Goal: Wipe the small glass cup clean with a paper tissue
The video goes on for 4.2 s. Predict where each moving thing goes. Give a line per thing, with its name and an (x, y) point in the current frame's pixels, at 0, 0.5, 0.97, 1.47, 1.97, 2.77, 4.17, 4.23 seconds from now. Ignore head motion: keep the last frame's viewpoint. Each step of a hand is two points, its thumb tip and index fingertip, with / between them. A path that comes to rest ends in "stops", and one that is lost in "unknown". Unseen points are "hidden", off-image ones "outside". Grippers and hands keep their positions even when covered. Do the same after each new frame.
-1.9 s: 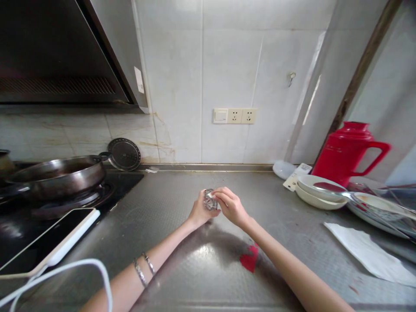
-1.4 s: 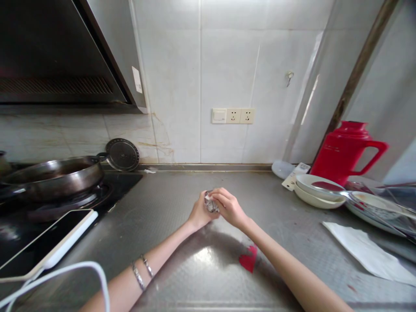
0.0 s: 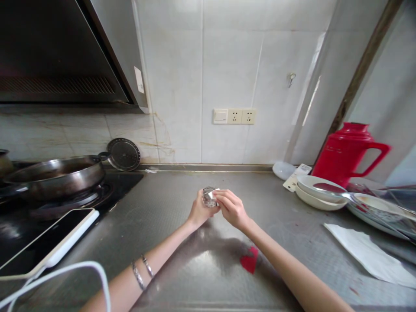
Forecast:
small folded white tissue: (211, 194) (212, 193) (218, 194) (211, 198) (210, 197) (212, 193) (214, 186) (214, 185)
left hand: (221, 207)/(210, 194) (220, 207)/(209, 196) (224, 215)/(214, 197) (222, 214)/(213, 199) unknown
right hand: (219, 201)/(212, 201) (219, 198)/(212, 198) (220, 194)/(214, 195) (218, 201)/(209, 202) (215, 209)/(205, 208) (217, 206)/(207, 202) (221, 191)/(214, 188) (220, 191)/(213, 185)

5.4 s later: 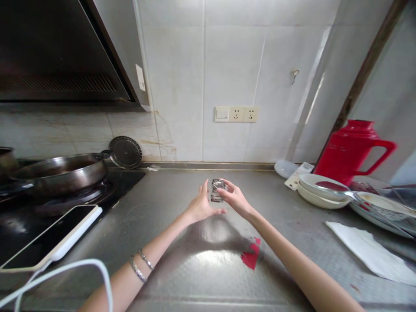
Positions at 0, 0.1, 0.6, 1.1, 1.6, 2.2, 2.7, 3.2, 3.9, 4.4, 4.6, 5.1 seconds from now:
small glass cup: (217, 191) (216, 192) (215, 192) (214, 195) (212, 196) (211, 195) (213, 197) (213, 197) (215, 199) (216, 198) (215, 198) (217, 201)
small folded white tissue: hidden hidden (223, 183) (221, 183) (214, 189) (215, 187) (216, 189) (216, 189) (219, 187) (219, 187) (217, 188) (221, 189)
right hand: (218, 190)/(216, 181) (216, 192)/(214, 182) (223, 182)/(213, 184) (222, 184)/(219, 186) (224, 194)/(213, 190) (222, 191)/(214, 188) (224, 193)/(216, 190) stops

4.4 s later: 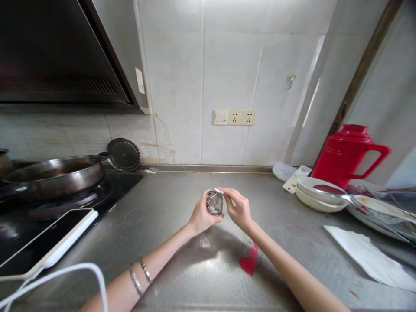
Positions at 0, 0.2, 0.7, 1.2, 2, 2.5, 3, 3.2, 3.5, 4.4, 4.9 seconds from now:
small folded white tissue: (218, 191) (216, 192) (219, 193) (217, 195) (211, 202) (214, 193) (214, 193) (214, 194) (211, 199) (216, 191) (217, 191)
left hand: (223, 216)/(214, 193) (223, 215)/(213, 193) (223, 219)/(215, 195) (223, 219)/(216, 196) (222, 216)/(214, 194) (224, 215)/(214, 194) (224, 215)/(216, 195) (224, 215)/(217, 196) (222, 210)/(215, 196) (223, 210)/(218, 198) (222, 207)/(218, 200)
right hand: (226, 195)/(218, 192) (225, 198)/(216, 193) (224, 195)/(216, 194) (224, 198)/(215, 196) (220, 205)/(209, 201) (227, 198)/(215, 194) (228, 199)/(214, 196) (227, 200)/(214, 196) (225, 204)/(210, 201) (228, 197)/(217, 192) (230, 200)/(217, 194)

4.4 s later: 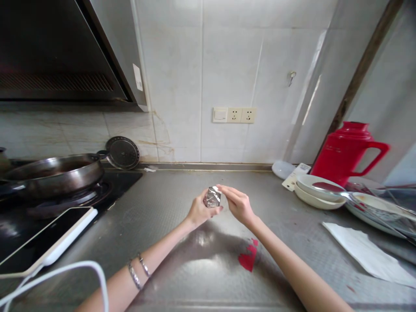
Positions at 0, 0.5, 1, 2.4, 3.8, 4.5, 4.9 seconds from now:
small folded white tissue: (215, 189) (216, 189) (216, 189) (205, 204) (220, 185) (213, 185) (223, 180)
left hand: (222, 208)/(217, 196) (221, 205)/(217, 198) (221, 205)/(217, 196) (216, 209)/(214, 201) (220, 202)/(215, 195) (215, 193)/(216, 197) (216, 200)/(206, 181)
right hand: (227, 195)/(216, 190) (229, 197)/(216, 191) (229, 197)/(217, 191) (215, 208)/(202, 206) (225, 189)/(219, 186) (209, 210)/(213, 186) (214, 197)/(220, 181)

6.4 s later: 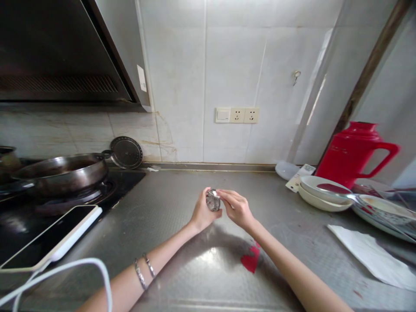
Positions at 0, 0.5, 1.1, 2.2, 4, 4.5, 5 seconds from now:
small folded white tissue: (215, 193) (213, 197) (217, 193) (221, 192) (210, 201) (213, 197) (216, 193)
right hand: (223, 198)/(215, 195) (222, 202)/(212, 198) (224, 198)/(215, 194) (223, 193)/(216, 193) (221, 205)/(209, 201) (222, 202)/(213, 197) (224, 198)/(216, 193)

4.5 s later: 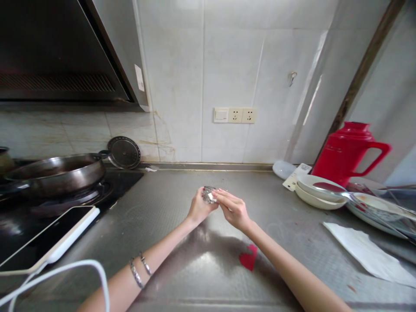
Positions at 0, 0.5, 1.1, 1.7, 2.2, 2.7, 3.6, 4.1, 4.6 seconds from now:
small glass cup: (208, 194) (211, 197) (213, 197) (208, 195) (212, 195) (215, 194) (212, 199) (212, 200) (215, 202)
small folded white tissue: (211, 196) (215, 192) (221, 191) (213, 186) (216, 185) (217, 183) (215, 189) (215, 191) (218, 192)
left hand: (220, 203)/(212, 192) (220, 206)/(214, 194) (222, 207)/(214, 193) (217, 197)/(215, 193) (221, 202)/(209, 185) (222, 215)/(210, 182) (221, 213)/(211, 190) (220, 214)/(211, 190) (222, 216)/(214, 192)
right hand: (220, 201)/(211, 196) (222, 197)/(214, 193) (223, 193)/(217, 191) (208, 217)/(211, 185) (212, 211)/(214, 186) (212, 205)/(215, 184) (221, 193)/(215, 193) stops

